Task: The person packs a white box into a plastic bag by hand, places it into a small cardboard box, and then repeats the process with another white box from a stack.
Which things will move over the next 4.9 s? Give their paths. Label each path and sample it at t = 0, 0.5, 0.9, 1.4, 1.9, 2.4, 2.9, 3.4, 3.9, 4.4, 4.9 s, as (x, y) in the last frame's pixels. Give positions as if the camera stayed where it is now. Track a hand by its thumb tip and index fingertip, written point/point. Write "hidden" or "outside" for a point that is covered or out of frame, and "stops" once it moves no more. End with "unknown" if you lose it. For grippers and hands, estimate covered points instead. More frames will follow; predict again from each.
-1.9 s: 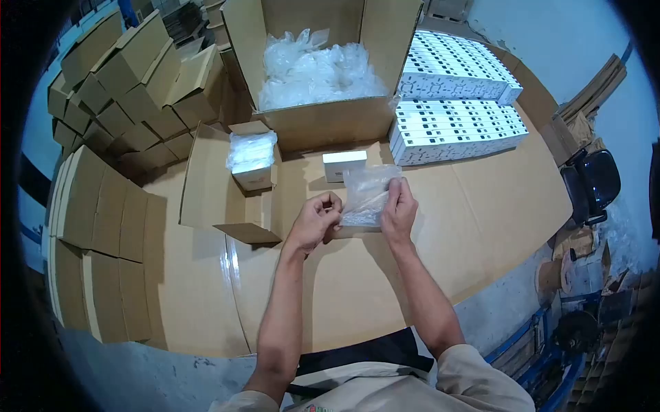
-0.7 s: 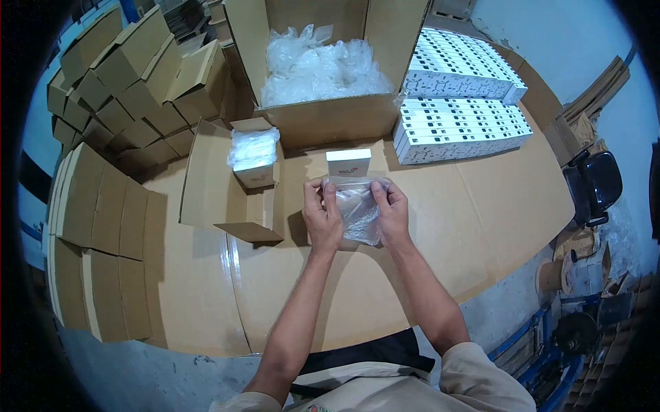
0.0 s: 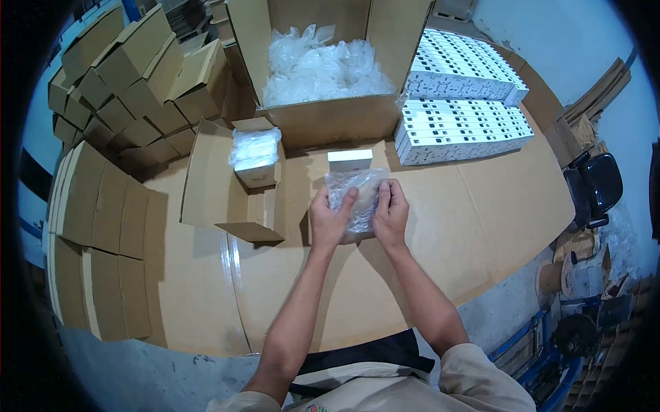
clear plastic bag: (358, 201) (352, 208) (354, 214) (348, 207) (346, 205) (348, 201) (353, 202) (351, 203) stops
small white box with logo: (350, 162) (350, 162) (350, 162) (350, 162) (350, 162) (350, 162) (350, 162) (350, 162) (361, 152) (368, 141) (354, 161)
left hand: (354, 190)/(341, 184) (358, 204)/(343, 192) (363, 210)/(352, 194) (351, 205)/(340, 191) (351, 206)/(345, 185) (359, 208)/(351, 183) (357, 209)/(346, 195) (359, 209)/(346, 198) (357, 207)/(345, 195) stops
right hand: (383, 181)/(376, 189) (376, 186)/(385, 175) (368, 195)/(372, 189) (362, 206)/(362, 198) (352, 205)/(350, 190) (354, 196)/(353, 188) (382, 157)/(375, 152) (368, 171)/(368, 152) (379, 158)/(385, 145) (391, 156)/(397, 152) (381, 165)/(388, 160)

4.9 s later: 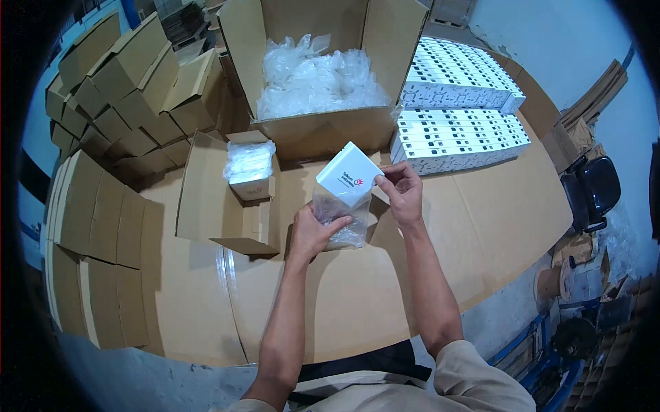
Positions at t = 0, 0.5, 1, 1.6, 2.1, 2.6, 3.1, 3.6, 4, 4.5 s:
clear plastic bag: (342, 217) (342, 219) (341, 217) (339, 224) (340, 220) (339, 212) (339, 203) stops
small white box with logo: (349, 175) (348, 182) (346, 180) (338, 185) (340, 186) (340, 215) (340, 206) stops
left hand: (349, 220)/(337, 207) (349, 222)/(336, 204) (344, 208)/(336, 197) (315, 191)/(323, 192) (308, 190)/(315, 184) (309, 187)/(316, 176) (305, 188)/(316, 172) (310, 188)/(315, 172) (335, 204)/(333, 194) (329, 194)/(325, 195)
right hand: (376, 178)/(383, 173) (375, 180)/(381, 173) (371, 178)/(375, 170) (355, 201)/(359, 167) (356, 200)/(357, 168) (357, 196)/(354, 193) (360, 191)/(356, 186) (351, 204)/(352, 179) (354, 202)/(353, 197) (360, 194)/(365, 198)

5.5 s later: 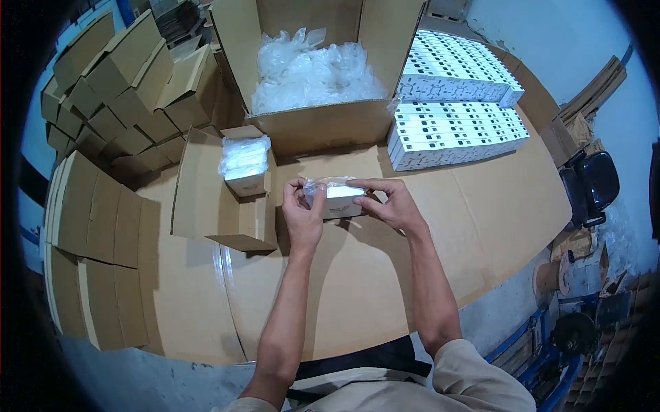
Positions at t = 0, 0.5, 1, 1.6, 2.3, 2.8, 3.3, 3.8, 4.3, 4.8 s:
clear plastic bag: (338, 198) (340, 192) (346, 197) (341, 198) (317, 162) (241, 158) (235, 175) (238, 182) stops
small white box with logo: (340, 201) (343, 194) (346, 198) (341, 199) (319, 165) (244, 160) (237, 176) (239, 184) stops
left hand: (322, 185)/(309, 182) (333, 200)/(327, 188) (333, 202)/(334, 186) (331, 204)/(321, 179) (330, 284)/(312, 251) (328, 294)/(313, 266) (326, 294)/(313, 266) (326, 294)/(313, 266) (325, 292)/(314, 265) (334, 263)/(321, 239)
right hand: (356, 201)/(349, 184) (357, 193)/(355, 178) (361, 199)/(356, 183) (361, 201)/(356, 172) (346, 179)/(351, 159) (274, 168)/(273, 152) (266, 177)/(256, 166) (261, 184)/(250, 176) (258, 184)/(252, 179) (259, 189)/(252, 167)

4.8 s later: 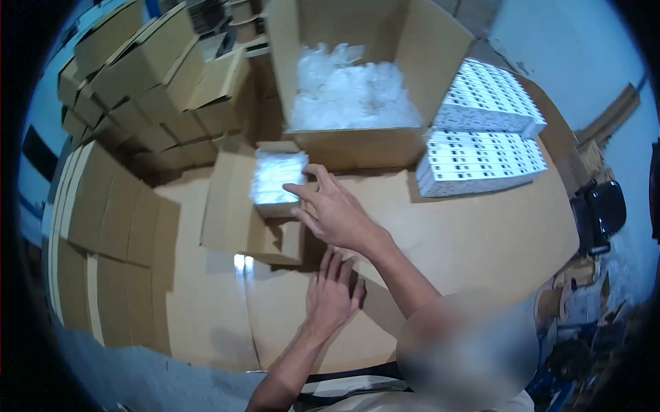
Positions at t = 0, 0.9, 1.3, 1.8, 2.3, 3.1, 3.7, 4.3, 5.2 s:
small white box with logo: (533, 129) (533, 129) (535, 130) (538, 134) (549, 145) (445, 182) (371, 190) (374, 198) (375, 199)
left hand: (360, 283)/(349, 259) (375, 220)/(372, 198) (390, 214)/(382, 195) (387, 215)/(379, 195) (374, 218)/(372, 199) (369, 208)/(364, 193) (354, 201)/(347, 186) (355, 210)/(349, 192) (356, 191)/(353, 167)
right hand: (298, 209)/(291, 186) (536, 139)/(543, 123) (539, 138)/(544, 123) (541, 136)/(547, 126) (547, 149)/(554, 142) (444, 190)/(453, 174) (386, 208)/(389, 194) (388, 210)/(397, 194) (405, 218)/(402, 188)

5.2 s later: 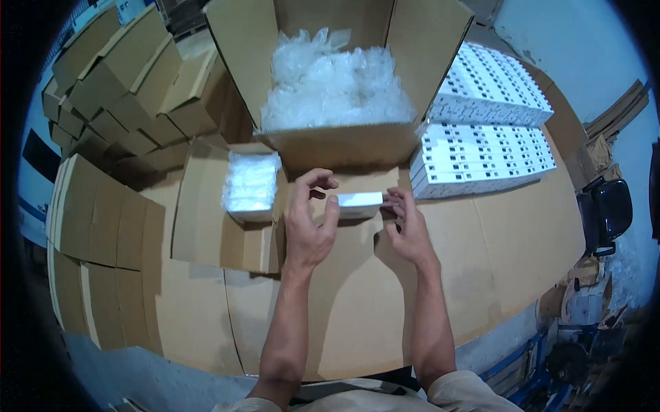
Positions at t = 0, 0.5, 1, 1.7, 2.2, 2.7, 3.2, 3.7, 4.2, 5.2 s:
clear plastic bag: hidden hidden hidden hidden hidden (324, 49) (338, 14) (356, 243) (366, 237) (350, 228)
left hand: (331, 199)/(326, 173) (335, 77)/(329, 74) (332, 27)/(318, 34) (345, 57)/(337, 61) (341, 42)/(340, 53) (325, 33)/(326, 35) outside (353, 224)/(349, 215) (352, 229)/(359, 225) (323, 222)/(324, 222)

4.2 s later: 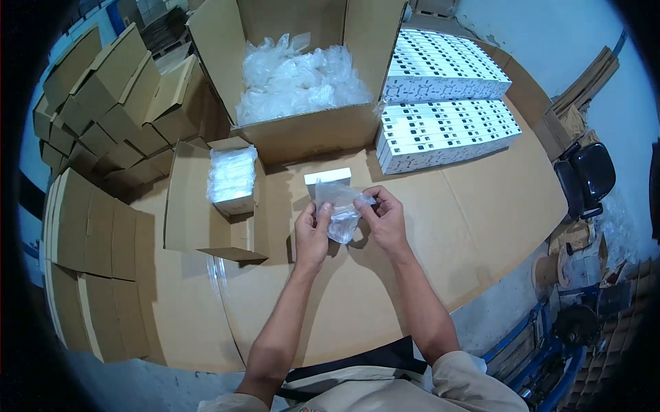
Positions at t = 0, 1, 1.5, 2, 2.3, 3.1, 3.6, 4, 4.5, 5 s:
clear plastic bag: (340, 210) (324, 202) (339, 213) (339, 211) (342, 213) (347, 222) (339, 217) (341, 220) (342, 222) (337, 224)
left hand: (327, 204)/(333, 202) (299, 199)/(300, 201) (315, 200)/(314, 205) (304, 200)/(310, 201) (314, 202)/(317, 200) (319, 208)/(326, 213) (308, 204)/(311, 218) (319, 207)/(314, 215) (345, 227)/(328, 207) (345, 226)/(331, 206)
right hand: (355, 201)/(358, 198) (350, 231)/(357, 224) (360, 199)/(358, 202) (391, 180)/(379, 183) (366, 193)/(360, 193) (385, 194)/(380, 192) (377, 193)/(372, 194) (379, 192)/(374, 195) (376, 185)/(375, 185) (352, 203)/(353, 197)

